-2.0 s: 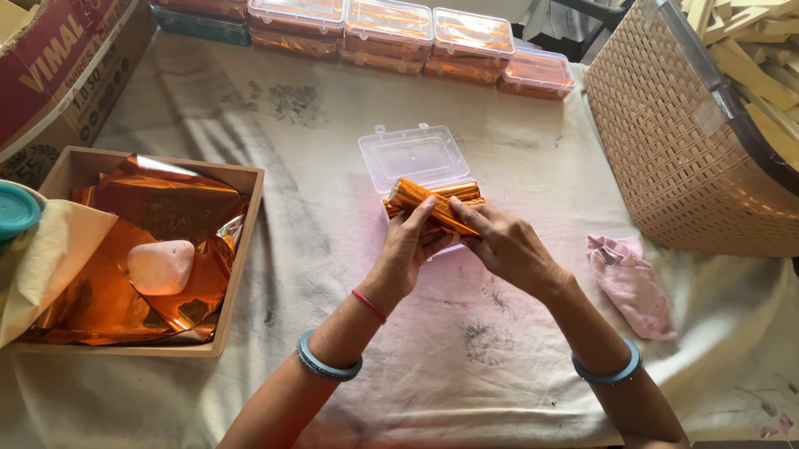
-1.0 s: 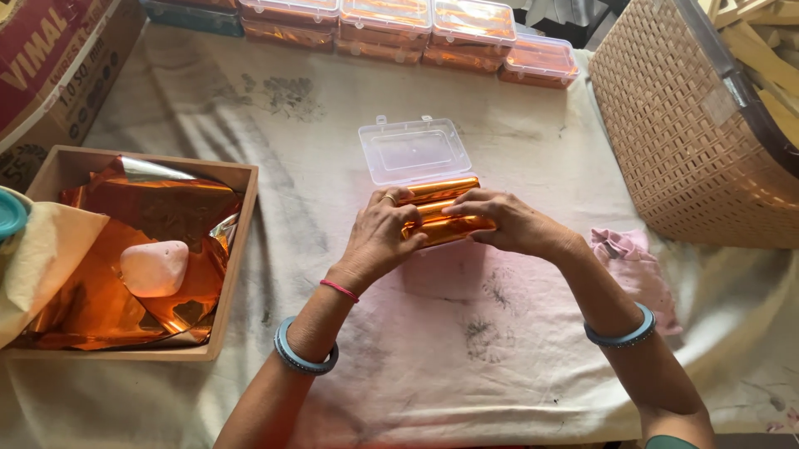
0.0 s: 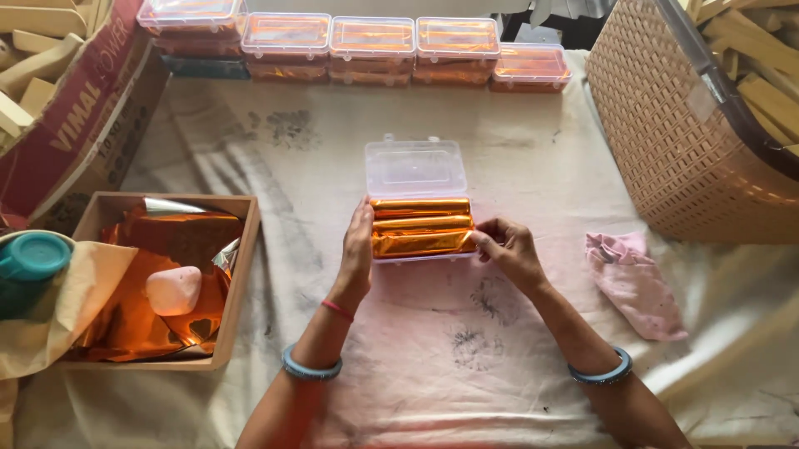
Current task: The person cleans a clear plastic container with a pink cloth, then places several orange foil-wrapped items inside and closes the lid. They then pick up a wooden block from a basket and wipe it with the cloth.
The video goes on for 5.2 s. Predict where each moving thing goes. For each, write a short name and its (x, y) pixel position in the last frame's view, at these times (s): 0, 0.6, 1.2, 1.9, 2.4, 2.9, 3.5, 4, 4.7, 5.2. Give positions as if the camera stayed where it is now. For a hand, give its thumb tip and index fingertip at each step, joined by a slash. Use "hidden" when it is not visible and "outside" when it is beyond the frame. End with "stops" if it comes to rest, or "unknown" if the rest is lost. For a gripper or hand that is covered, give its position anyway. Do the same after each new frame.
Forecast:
right hand: (476, 232)/(472, 228) (474, 232)/(479, 214) (476, 207)/(480, 194) (476, 205)/(483, 182) (470, 220)/(472, 188) (482, 241)/(467, 193) (480, 242)/(464, 195) (471, 241)/(459, 195) (476, 245)/(463, 201) (474, 238)/(461, 201)

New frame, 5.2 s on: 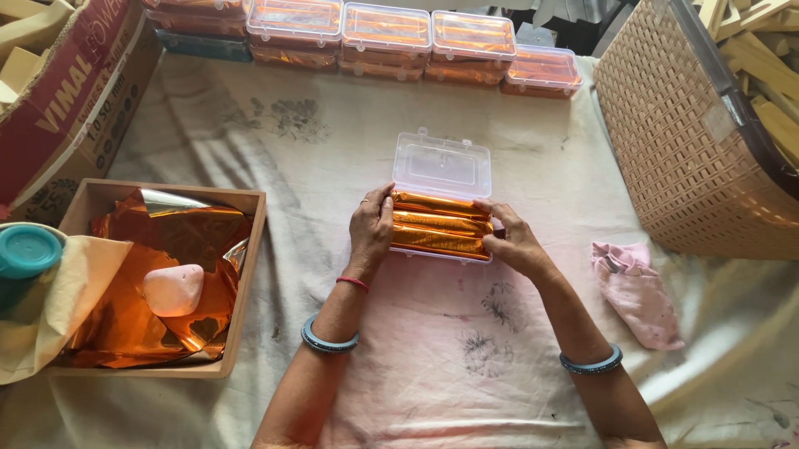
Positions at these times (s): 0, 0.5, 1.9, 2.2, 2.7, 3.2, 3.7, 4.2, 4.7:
clear plastic container with hinged lid: (441, 202) (442, 201) (442, 222) (440, 224) (438, 224) (438, 218) (440, 223) (438, 218) (436, 212)
bunch of orange foil-wrapped bars: (439, 233) (440, 232) (440, 232) (440, 232) (438, 227) (437, 221) (441, 226) (440, 220) (438, 214)
left hand: (385, 197)/(392, 183) (381, 208)/(395, 184) (372, 185)/(386, 171) (402, 217)/(398, 179) (401, 217)/(392, 179) (392, 208)/(386, 189) (397, 225)/(386, 245) (393, 221)/(387, 243) (395, 221)/(392, 242)
right hand: (487, 240)/(475, 202) (492, 219)/(493, 190) (518, 199)/(495, 198) (483, 224)/(481, 206) (478, 223)/(489, 201) (479, 213)/(486, 201) (475, 223)/(487, 205) (473, 224)/(486, 201) (474, 226)/(480, 214)

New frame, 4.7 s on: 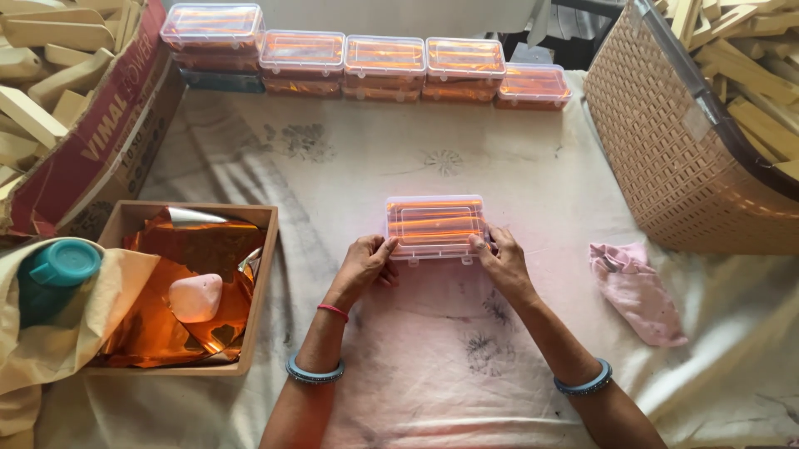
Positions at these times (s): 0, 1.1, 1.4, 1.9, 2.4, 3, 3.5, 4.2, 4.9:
clear plastic container with hinged lid: (434, 227) (548, 74) (532, 79) (538, 72) (538, 74) (550, 69) (561, 60) stops
left hand: (396, 237)/(394, 256) (391, 243)/(390, 259) (390, 245)/(390, 261) (391, 247)/(390, 261) (396, 248)/(394, 262) (497, 139)/(503, 104) (517, 105)/(521, 88) (521, 102)/(519, 91) (514, 97)/(519, 89)
right hand: (471, 239)/(477, 227) (582, 86)/(585, 89) (566, 96)/(563, 98) (566, 87)/(593, 90) (564, 113)/(592, 78) (540, 124)/(553, 92) (536, 125)/(555, 90) (540, 124)/(553, 90) (566, 117)/(577, 83)

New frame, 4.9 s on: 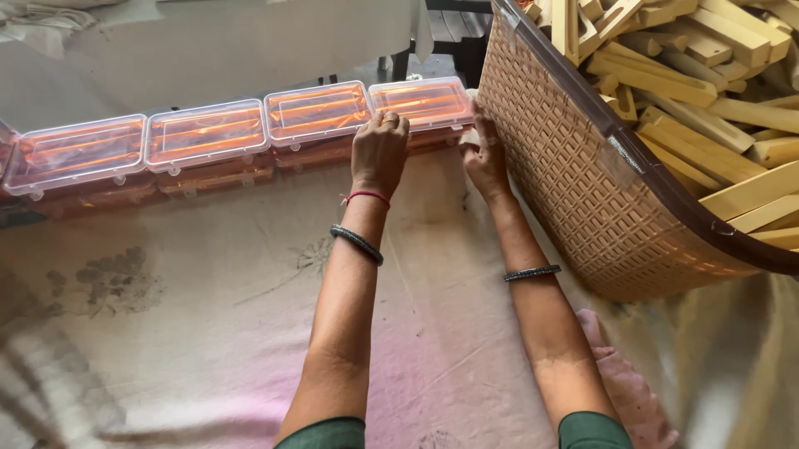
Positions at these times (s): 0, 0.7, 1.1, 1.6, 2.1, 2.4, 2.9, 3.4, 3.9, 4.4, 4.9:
clear plastic container with hinged lid: (422, 106) (419, 107) (416, 107) (414, 110) (413, 109) (420, 110) (442, 130) stops
pink cloth: (624, 380) (624, 380) (624, 380) (624, 380) (624, 380) (624, 380) (624, 380) (658, 368) (627, 333) (546, 293) (579, 352)
left hand: (397, 133)/(400, 123) (405, 130)/(403, 127) (398, 134)/(403, 128) (397, 133)/(403, 128) (400, 132)/(404, 126) (400, 143)/(405, 135) (354, 327)/(347, 280) outside outside outside (346, 431)/(368, 413)
right hand: (469, 141)/(472, 100) (455, 133)/(465, 116) (453, 133)/(467, 113) (456, 134)/(456, 116) (450, 134)/(455, 119) (456, 139)/(460, 117) (488, 255)/(496, 244) (614, 433)/(639, 373) (629, 377)/(632, 358) (530, 343)/(530, 305) (537, 375)/(541, 346)

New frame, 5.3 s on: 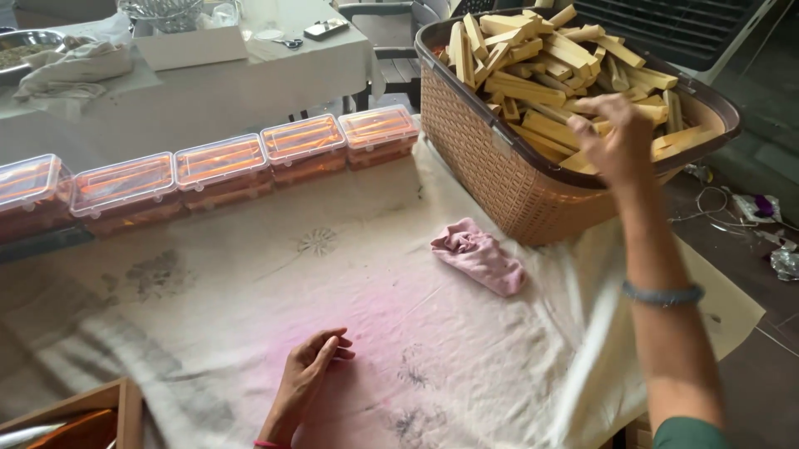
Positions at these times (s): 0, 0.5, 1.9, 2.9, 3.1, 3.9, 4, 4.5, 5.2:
grooved wooden block: hidden hidden (530, 80) (603, 118) (433, 234) (328, 334) stops
grooved wooden block: hidden hidden (548, 103) (548, 103) (548, 103) (552, 84) (552, 87) (548, 82) (615, 38)
left hand: (333, 340)/(346, 331) (332, 352)/(341, 340) (345, 336)/(348, 327) (354, 332)/(358, 325) (332, 312)/(358, 306) (320, 307)/(339, 317) (319, 308)/(341, 323) (317, 311)/(336, 316) (312, 307)/(337, 320)
right hand: (574, 116)/(580, 105) (580, 132)/(585, 107) (541, 118)/(557, 84) (631, 88)/(673, 75) (438, 188)/(446, 165) (553, 108)/(572, 96) (548, 114)/(583, 92) (552, 108)/(569, 96) (650, 59)/(623, 75)

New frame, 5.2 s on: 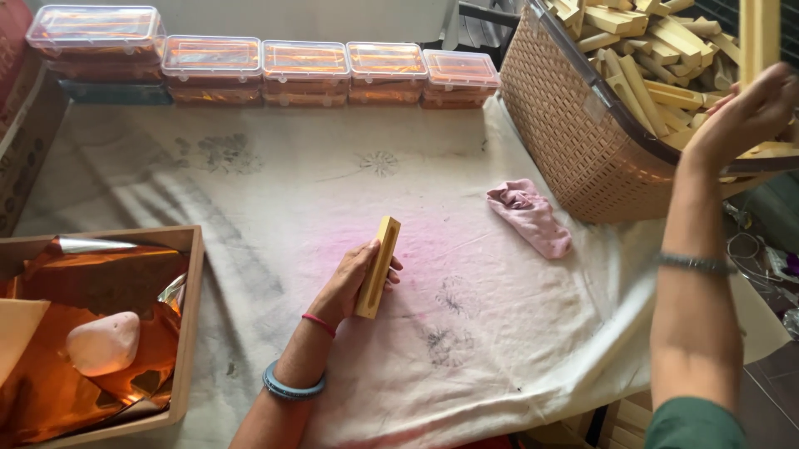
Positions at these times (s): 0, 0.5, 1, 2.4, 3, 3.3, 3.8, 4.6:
pink cloth: (529, 217) (529, 217) (486, 208) (363, 287) (384, 269) (420, 216) (388, 260) (389, 285)
grooved wooden block: (378, 267) (376, 258) (377, 259) (341, 237) (388, 224) (387, 224) (384, 223) (369, 222)
grooved wooden block: (759, 44) (447, 242) stops
left hand: (375, 238)/(392, 257) (371, 232)/(385, 247) (367, 229)/(386, 237) (316, 213)/(344, 215) (348, 224)/(388, 204) (414, 253)/(420, 252) (348, 225)/(383, 214) (358, 220)/(375, 236)
right hand: (782, 75)/(744, 88) (479, 217)/(484, 204) (496, 215)/(499, 204) (365, 312)/(360, 298) (374, 292)/(379, 276) (413, 231)/(419, 228) (382, 268)/(381, 260) (376, 289)/(368, 269)

